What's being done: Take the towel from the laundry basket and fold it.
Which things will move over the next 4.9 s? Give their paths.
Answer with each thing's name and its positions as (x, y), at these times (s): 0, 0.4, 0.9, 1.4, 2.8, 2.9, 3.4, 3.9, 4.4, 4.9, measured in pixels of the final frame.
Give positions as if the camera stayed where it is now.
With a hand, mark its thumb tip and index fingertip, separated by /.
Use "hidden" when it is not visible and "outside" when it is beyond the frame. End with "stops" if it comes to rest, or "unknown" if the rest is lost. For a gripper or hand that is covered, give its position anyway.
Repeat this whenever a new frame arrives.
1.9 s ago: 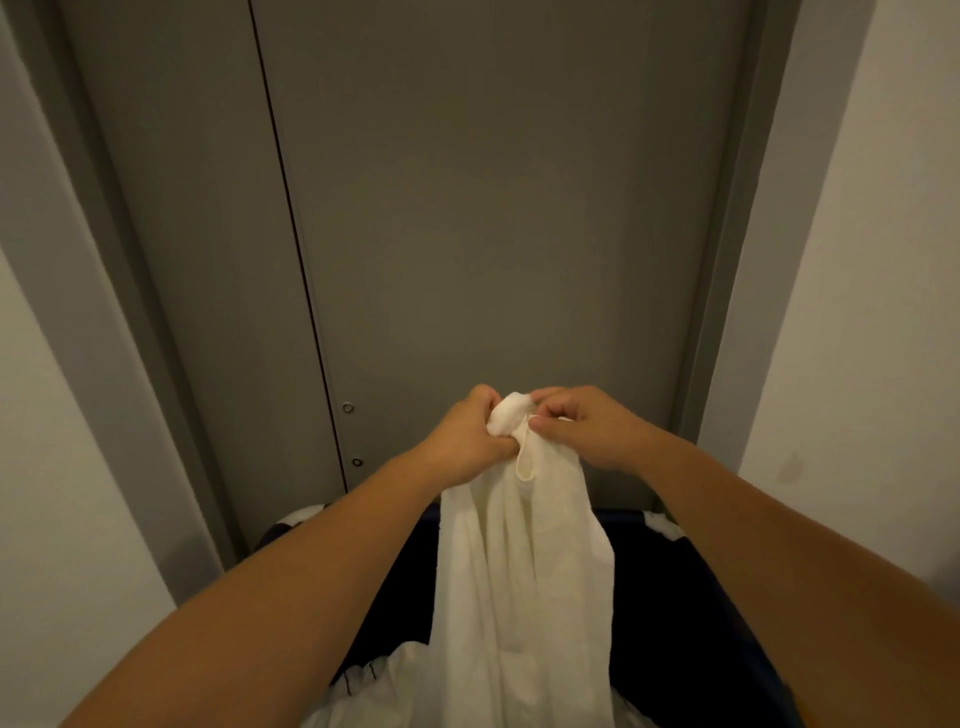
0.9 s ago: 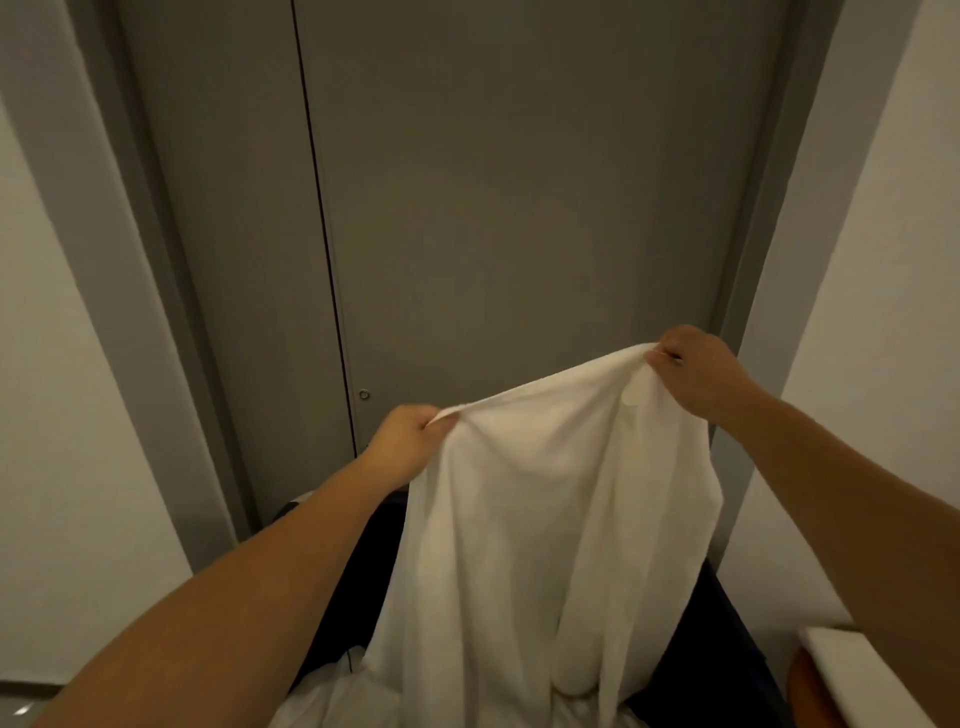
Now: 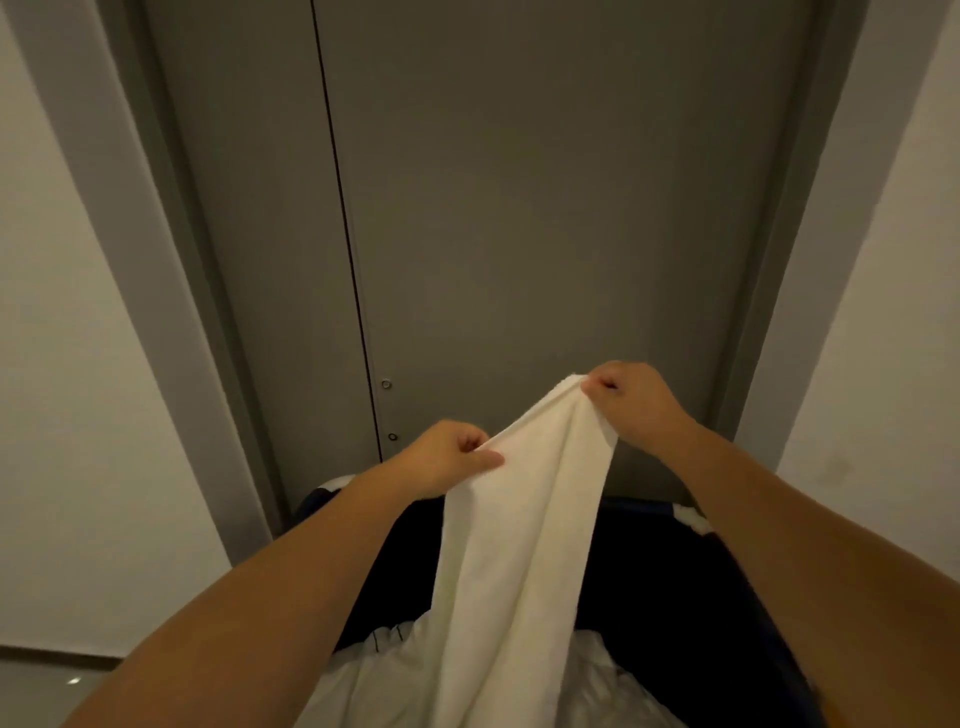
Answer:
white towel: (518, 563) (554, 549) (542, 569) (541, 549) (536, 610) (539, 609) (543, 591) (539, 594) (544, 575) (548, 550)
left hand: (503, 454)/(493, 466) (473, 406)/(478, 424) (548, 392)/(541, 418) (448, 494)/(446, 510) (520, 472)/(528, 442) (520, 464)/(518, 435) (536, 430)/(522, 402) (521, 428)/(525, 388) (534, 414)/(520, 390) (563, 374)/(562, 381)
right hand: (591, 377)/(595, 398) (629, 371)/(634, 390) (569, 413)/(586, 438) (611, 344)/(615, 363) (530, 459)/(527, 433) (531, 456)/(528, 437) (521, 434)/(545, 438) (524, 438)/(537, 440) (540, 385)/(563, 413) (570, 358)/(579, 367)

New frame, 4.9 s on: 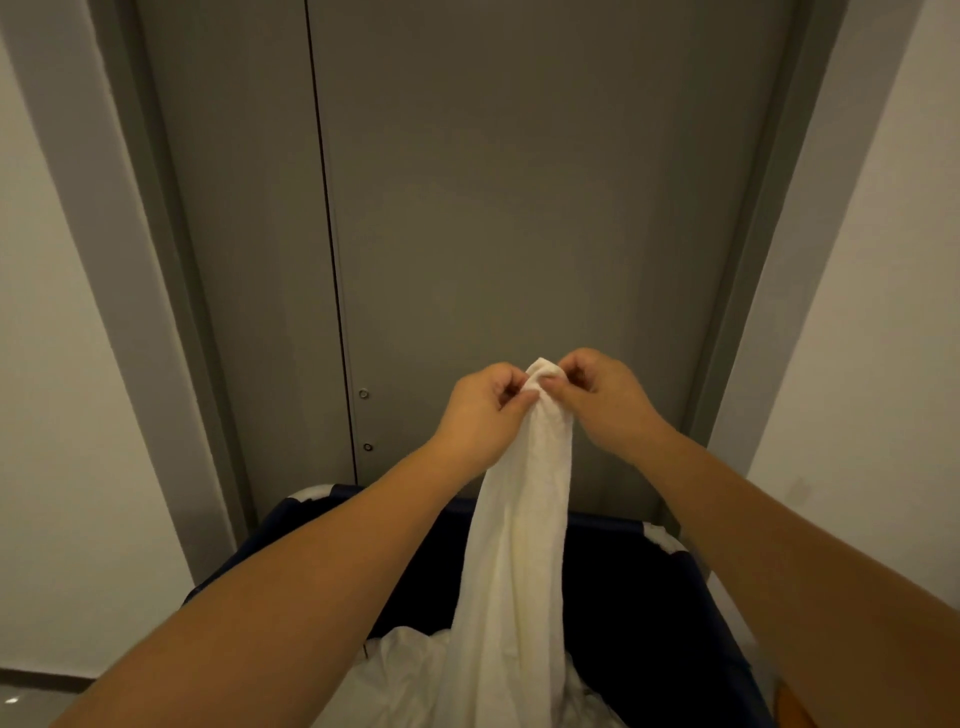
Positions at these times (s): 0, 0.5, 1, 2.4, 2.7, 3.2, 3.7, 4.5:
white towel: (513, 563) (501, 546) (515, 538) (561, 513) (564, 505) (541, 511) (503, 555) (513, 565)
left hand: (534, 389)/(534, 396) (524, 355)/(523, 359) (515, 438)/(518, 440) (454, 452)/(450, 468) (427, 413)/(434, 423) (432, 409)/(433, 411) (499, 404)/(486, 401) (496, 447)/(483, 432)
right hand: (542, 374)/(550, 383) (533, 344)/(533, 346) (548, 302)/(556, 307) (689, 240)/(691, 246) (705, 255)/(706, 257) (717, 290)/(689, 279) (509, 424)/(509, 404) (507, 400)/(512, 400)

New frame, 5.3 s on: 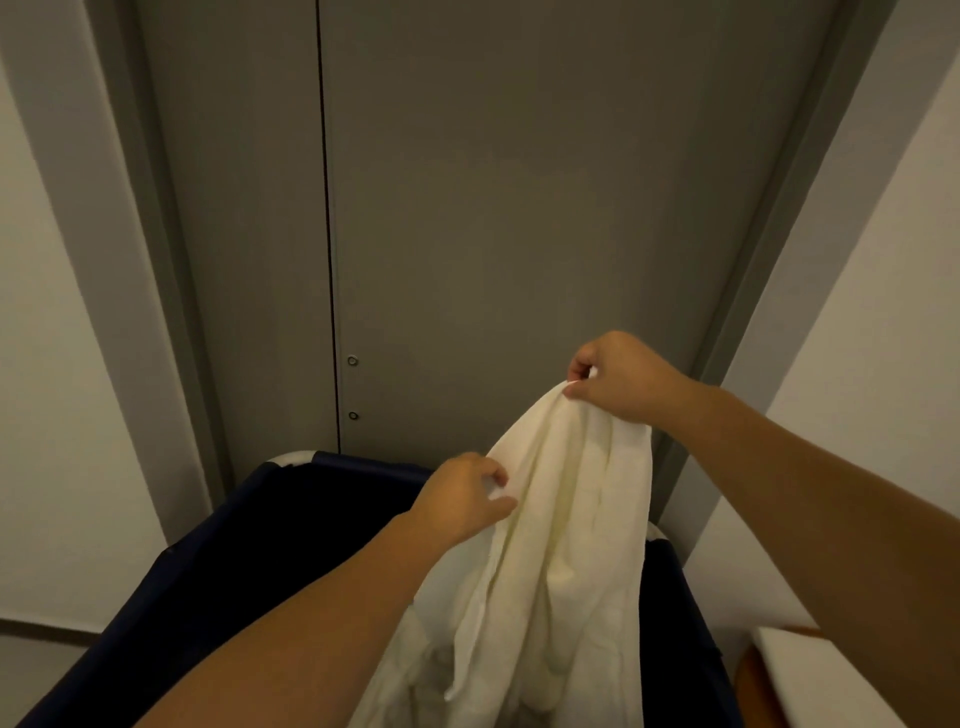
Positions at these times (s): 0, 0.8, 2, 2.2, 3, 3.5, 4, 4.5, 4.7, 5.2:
white towel: (552, 570) (517, 568) (522, 541) (515, 540) (443, 553) (459, 572) (461, 609) (450, 635) (448, 639) (457, 626)
left hand: (513, 494)/(502, 481) (448, 514)/(430, 508) (343, 544)/(344, 541) (350, 519)/(342, 531) (319, 439)/(307, 459) (346, 471)/(340, 498) (451, 503)/(447, 522) (450, 509)/(450, 529) (453, 512)/(458, 531) (452, 515)/(458, 521)
right hand: (565, 385)/(569, 388) (578, 374)/(581, 374) (599, 350)/(604, 353) (597, 349)/(602, 351) (567, 401)/(581, 401) (568, 469)/(570, 468) (460, 501)/(459, 504) (459, 537)/(453, 517) (451, 556)/(453, 520) (489, 515)/(482, 512)

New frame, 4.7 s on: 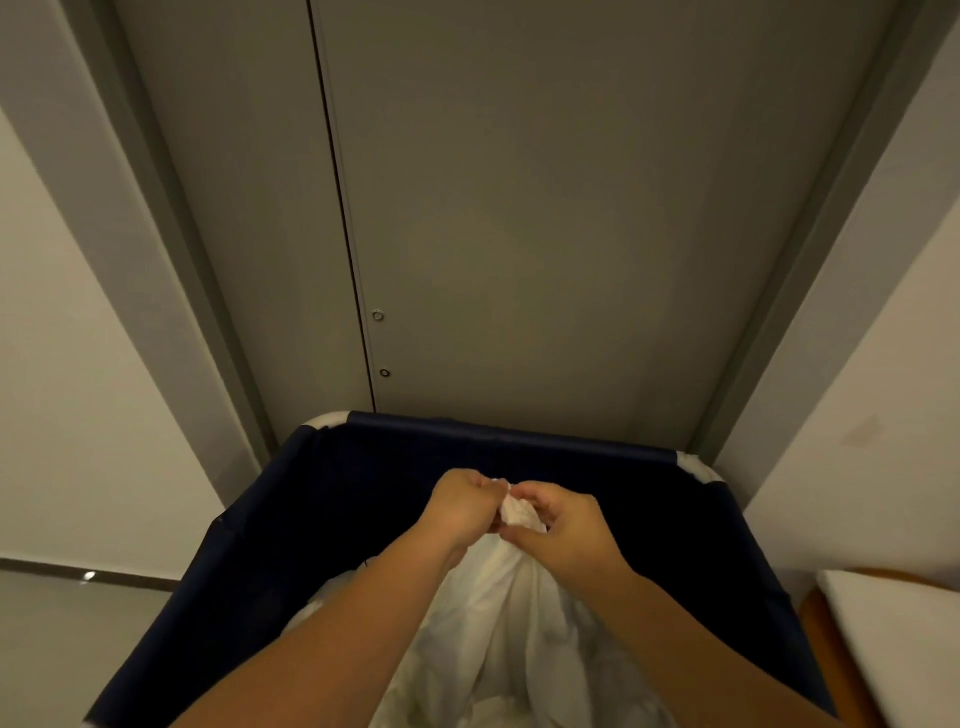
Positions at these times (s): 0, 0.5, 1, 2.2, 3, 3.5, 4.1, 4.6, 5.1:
white towel: (507, 615) (515, 601) (534, 525) (472, 419) (545, 347) outside hidden hidden hidden
left hand: (501, 479)/(508, 498) (500, 482)/(507, 489) (464, 485)/(472, 452) (348, 213)/(333, 207) outside unknown
right hand: (504, 529)/(503, 492) (542, 482)/(533, 479) (580, 362)/(555, 370) (684, 264)/(661, 251) (923, 10)/outside unknown

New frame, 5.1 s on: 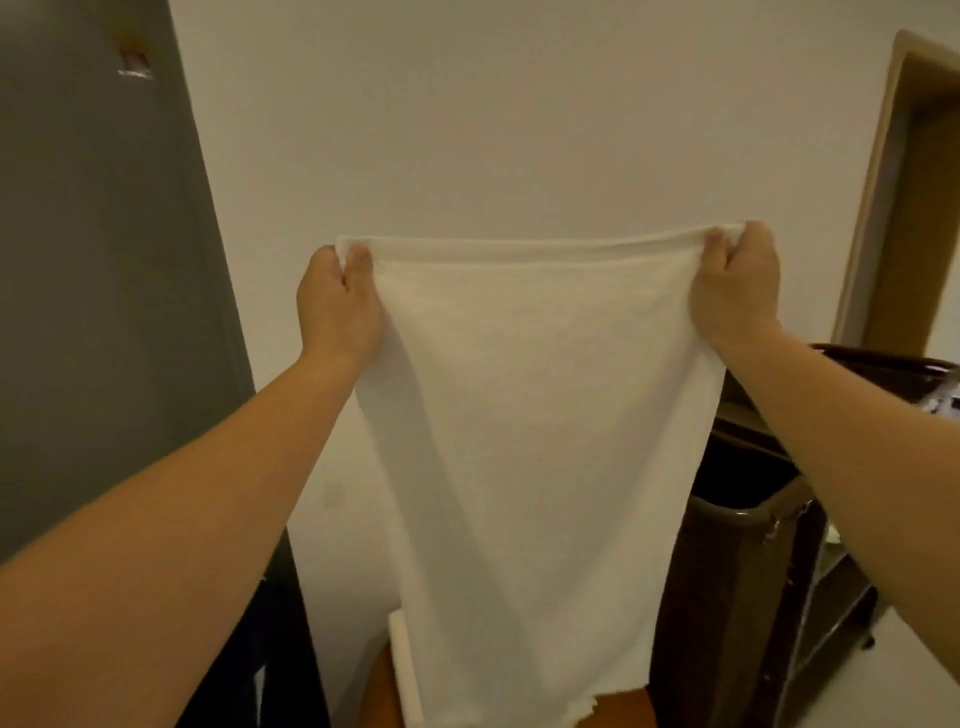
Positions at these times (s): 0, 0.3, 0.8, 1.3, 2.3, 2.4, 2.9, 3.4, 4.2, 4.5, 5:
white towel: (528, 473) (565, 491) (522, 500) (470, 545) (486, 643) (484, 648) (482, 654) (486, 674) (478, 672) stops
left hand: (355, 242)/(359, 273) (405, 289)/(409, 320) (394, 348)/(393, 368) (384, 453)/(385, 461) outside outside (463, 681)/(449, 659) (405, 620)/(387, 637) (438, 622)/(421, 602) (461, 639)/(429, 621) (483, 705)/(444, 680)
right hand: (725, 226)/(720, 243) (689, 277)/(681, 287) (595, 333)/(593, 340) (527, 437)/(528, 442) (590, 682)/(583, 682) (596, 691)/(589, 695) (500, 674)/(499, 652) (503, 592)/(532, 580) (475, 612)/(484, 587) (477, 626)/(499, 597) (496, 683)/(520, 636)

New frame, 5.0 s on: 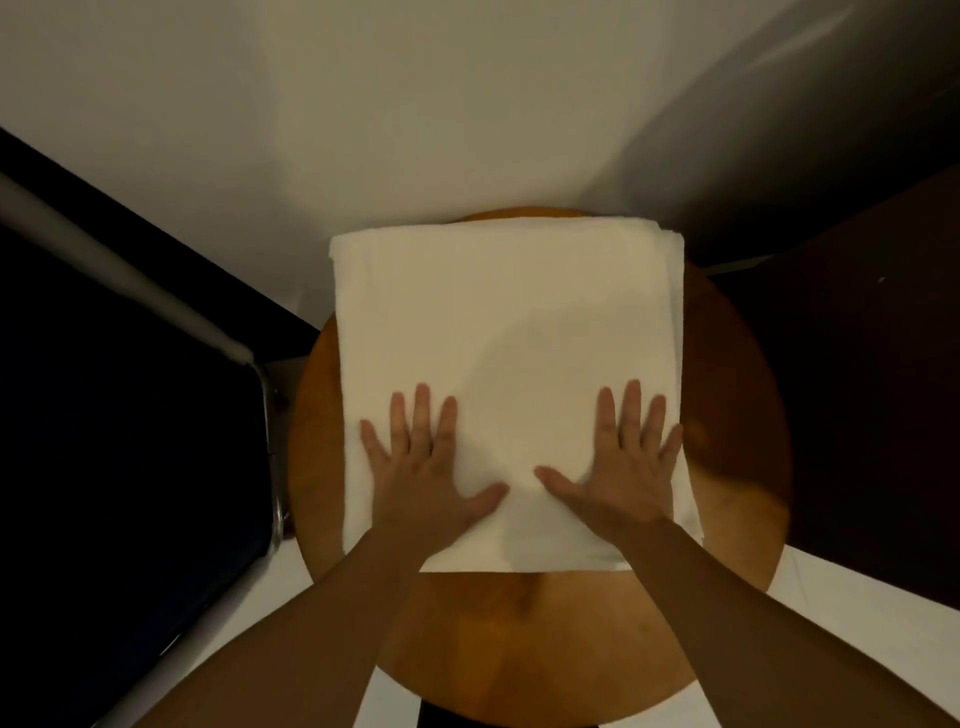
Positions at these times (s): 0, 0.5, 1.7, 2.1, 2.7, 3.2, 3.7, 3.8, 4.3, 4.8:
white towel: hidden hidden (92, 484) (92, 484) (92, 484) (92, 484) (92, 484) (92, 484) (104, 484) outside
left hand: (504, 481)/(446, 399) (444, 570)/(416, 509) unknown
right hand: (538, 461)/(614, 381) (641, 511)/(639, 449) outside outside outside outside outside/(46, 603) (42, 592)/(100, 558) (98, 553)/(115, 548) outside

